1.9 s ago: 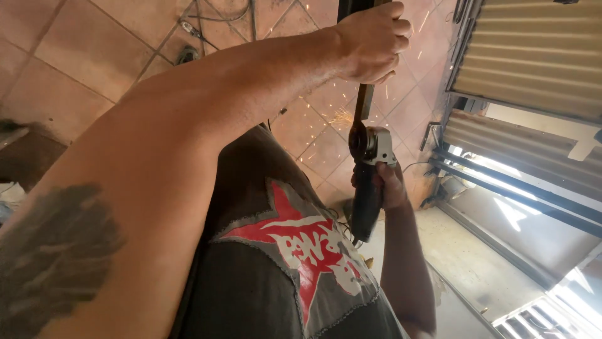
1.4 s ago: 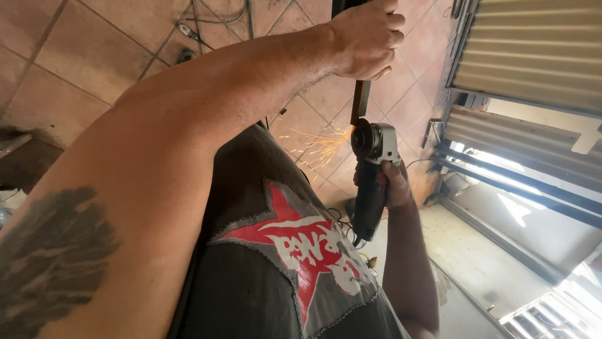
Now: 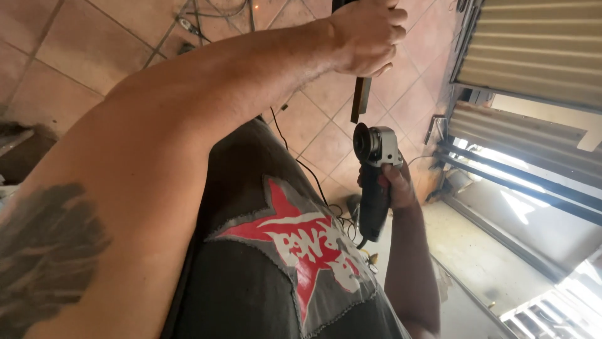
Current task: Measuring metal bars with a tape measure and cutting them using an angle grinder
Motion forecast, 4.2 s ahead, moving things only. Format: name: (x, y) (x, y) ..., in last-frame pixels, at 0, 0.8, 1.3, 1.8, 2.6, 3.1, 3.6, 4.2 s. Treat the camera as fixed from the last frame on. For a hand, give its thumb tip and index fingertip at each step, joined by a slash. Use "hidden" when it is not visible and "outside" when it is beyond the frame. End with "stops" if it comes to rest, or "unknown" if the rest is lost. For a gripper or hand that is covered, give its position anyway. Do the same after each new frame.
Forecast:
angle grinder: (374, 179) (372, 176) (370, 187) (356, 177) (324, 171) (293, 185) (303, 189) (297, 196)
rusty metal angle bar: (363, 82) (359, 86) (361, 84) (355, 78) outside outside outside outside
left hand: (386, 75)/(358, 58) (385, 74)/(366, 57) (385, 77)/(376, 49) (367, 78)/(372, 59) (347, 13)/(374, 2) (354, 15)/(358, 14) outside outside
right hand: (385, 169)/(370, 156) (382, 163)/(366, 155) (386, 179)/(368, 169) (369, 168)/(362, 157) (349, 171)/(338, 160) (316, 188)/(309, 177) (325, 189)/(315, 175) (319, 197)/(320, 183)

